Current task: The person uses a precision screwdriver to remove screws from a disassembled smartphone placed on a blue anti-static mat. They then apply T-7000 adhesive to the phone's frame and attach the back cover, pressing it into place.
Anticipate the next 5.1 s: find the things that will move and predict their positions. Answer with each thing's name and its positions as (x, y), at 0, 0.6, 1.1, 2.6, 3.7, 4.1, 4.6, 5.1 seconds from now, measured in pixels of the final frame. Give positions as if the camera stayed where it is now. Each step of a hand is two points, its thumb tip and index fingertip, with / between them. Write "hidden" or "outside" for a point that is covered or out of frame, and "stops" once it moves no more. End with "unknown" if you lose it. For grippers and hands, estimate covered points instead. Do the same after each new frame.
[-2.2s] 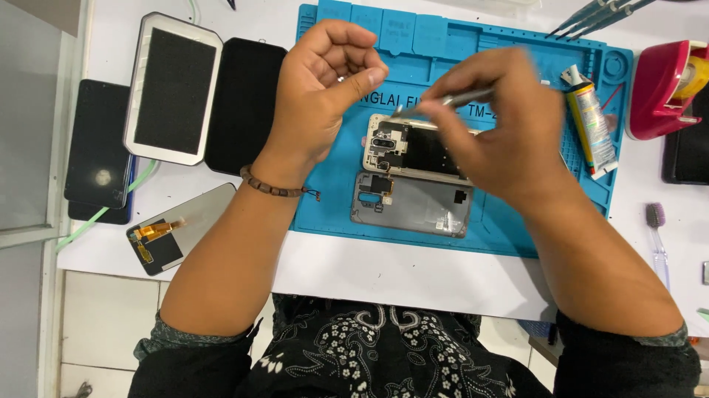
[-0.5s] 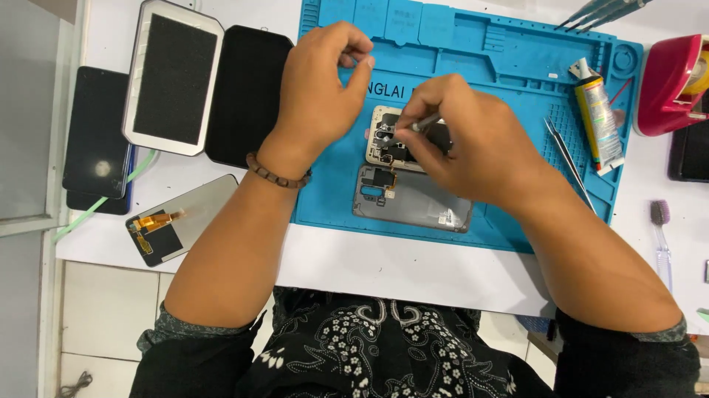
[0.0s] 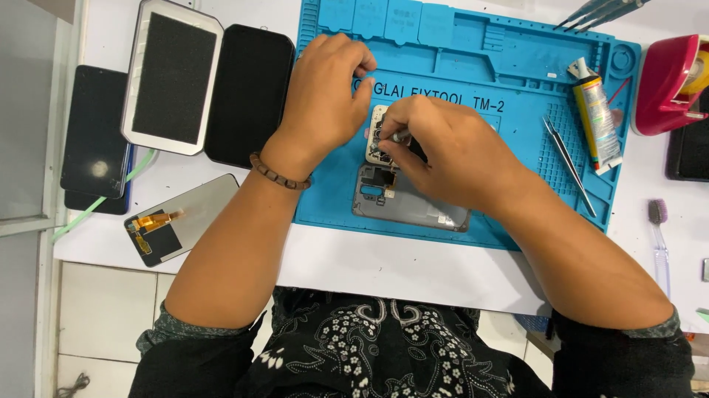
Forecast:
silver precision screwdriver: (403, 136) hidden hidden hidden (502, 37) (498, 42) (491, 57) (432, 109)
left hand: (370, 77)/(370, 73) (375, 94)/(376, 84) (383, 83)/(380, 92) (379, 54)/(375, 36) (386, 61)/(376, 35) (389, 66)/(381, 41) (411, 87)/(409, 62) (377, 78)/(378, 71)
right hand: (387, 144)/(392, 130) (367, 170)/(363, 162) (373, 168)/(374, 161) (369, 150)/(388, 134) (491, 30)/(545, 23) (486, 38)/(535, 29) (463, 56)/(511, 44) (422, 123)/(431, 109)

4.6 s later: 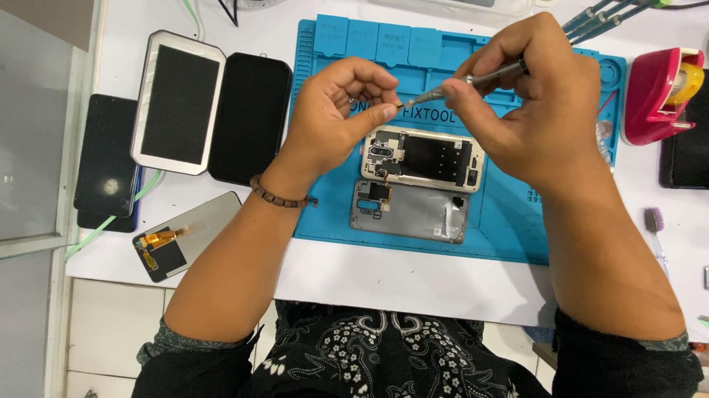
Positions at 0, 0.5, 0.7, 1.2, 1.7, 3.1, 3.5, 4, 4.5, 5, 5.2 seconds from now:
silver precision screwdriver: (471, 81) (415, 129) (412, 131) (395, 145) hidden (433, 113) (486, 69) (468, 77) (399, 135) (384, 147) hidden
left hand: (399, 108)/(396, 86) (370, 99)/(370, 93) (372, 105)/(374, 97) (379, 107)/(377, 102) (374, 94)/(371, 100) (377, 84)/(366, 61) (383, 91)/(372, 69) (386, 93)/(375, 74) (348, 59)/(357, 58) (353, 66)/(364, 66) (354, 66)/(365, 71)
right hand: (445, 80)/(488, 68) (412, 142)/(419, 128) (409, 142)/(412, 129) (403, 142)/(407, 138) (378, 145)/(422, 141) (404, 123)/(424, 101) (465, 57)/(514, 48) (443, 80)/(492, 67) (389, 144)/(397, 124) (377, 149)/(387, 133) (354, 159)/(372, 141)

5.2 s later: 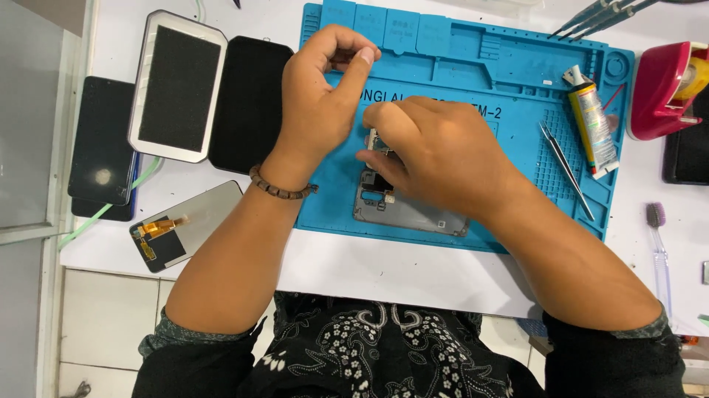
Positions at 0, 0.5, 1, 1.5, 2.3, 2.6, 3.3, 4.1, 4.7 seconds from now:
silver precision screwdriver: hidden hidden hidden hidden hidden (514, 115) (495, 116) stops
yellow T-7000 glue tube: (593, 125) (593, 125) (593, 125) (593, 125) (593, 125) (593, 125) (593, 125) (472, 202) (459, 173)
small white glue cap: (573, 75) (573, 75) (573, 75) (573, 75) (573, 75) (573, 75) (573, 75) (383, 189) (358, 170)
left hand: (365, 51)/(376, 56) (367, 50)/(376, 57) (365, 51)/(376, 58) (370, 56)/(378, 63) (373, 54)/(384, 62) (383, 52)/(395, 60) (370, 182)/(368, 188) (401, 211)/(406, 194) (354, 182)/(366, 192)
right hand: (362, 148)/(381, 130) (359, 137)/(391, 128) (367, 151)/(388, 124) (384, 138)/(388, 133) (396, 141)/(404, 135) (516, 122)/(525, 123) (630, 163)/(668, 146) (528, 219)/(504, 192) (463, 204)/(438, 164)

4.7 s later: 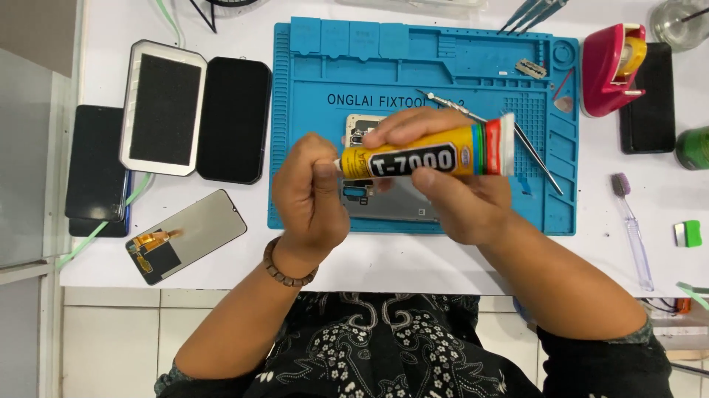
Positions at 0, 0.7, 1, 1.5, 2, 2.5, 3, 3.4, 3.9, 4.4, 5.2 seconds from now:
yellow T-7000 glue tube: (427, 157) (473, 69) (400, 80) (389, 85) (390, 79) (393, 75) (396, 67) (399, 61) (409, 59) (422, 60) (449, 65)
small white glue cap: (336, 166) (310, 148) hidden hidden hidden hidden hidden hidden hidden hidden hidden
left hand: (322, 164)/(339, 177) (294, 138)/(305, 166) (332, 159)/(331, 170) (335, 161)/(331, 174) stops
right hand: (416, 171)/(392, 139) (435, 77)/(443, 45) (372, 89)/(373, 81) (355, 91)/(358, 85) (358, 86)/(361, 78) (357, 82)/(361, 74) (360, 72)/(363, 65) (364, 64)/(367, 56) (373, 62)/(377, 52) (387, 63)/(391, 53) (415, 65)/(418, 58)

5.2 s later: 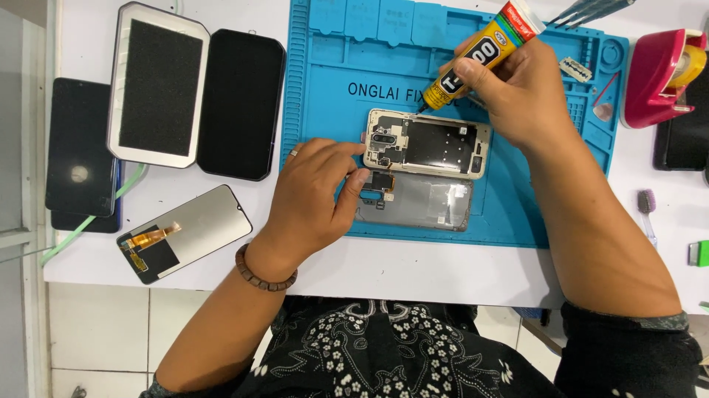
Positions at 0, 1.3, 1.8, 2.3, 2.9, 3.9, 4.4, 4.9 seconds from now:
yellow T-7000 glue tube: (482, 56) (535, 69) (555, 76) (570, 81) (575, 97) (569, 118) (564, 127) (555, 134)
right hand: (458, 62)/(459, 53) (510, 73)/(513, 64) (531, 75)/(532, 70) (549, 80)/(551, 74) (553, 98)/(555, 89) (546, 120)/(546, 110) (541, 130)/(540, 119) (531, 138)/(531, 126)

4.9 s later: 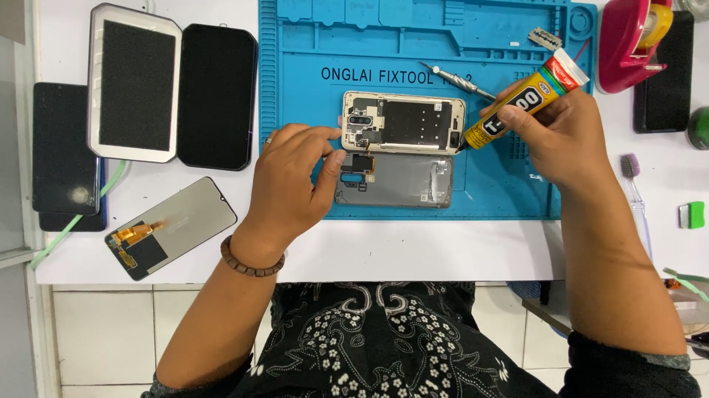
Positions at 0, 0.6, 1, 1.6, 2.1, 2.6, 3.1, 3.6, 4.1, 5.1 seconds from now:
yellow T-7000 glue tube: (525, 101) (507, 98) (494, 96) (473, 93) (455, 91) (436, 88) (418, 87) (411, 86) (390, 88) (376, 94)
left hand: (339, 152)/(329, 165) (338, 153)/(327, 167) (336, 154)/(327, 167) (336, 155)/(327, 166) (335, 155)/(327, 167) (336, 157)/(327, 166) (336, 156)/(327, 165) (338, 168)/(337, 171) (346, 179)/(341, 182) (346, 177)/(342, 177)
right hand: (502, 106)/(502, 96) (485, 106)/(481, 96) (472, 108)/(469, 95) (453, 106)/(450, 91) (435, 104)/(432, 91) (415, 103)/(413, 93) (396, 100)/(394, 91) (389, 101)/(390, 89) (363, 105)/(367, 98) (353, 114)/(358, 99)

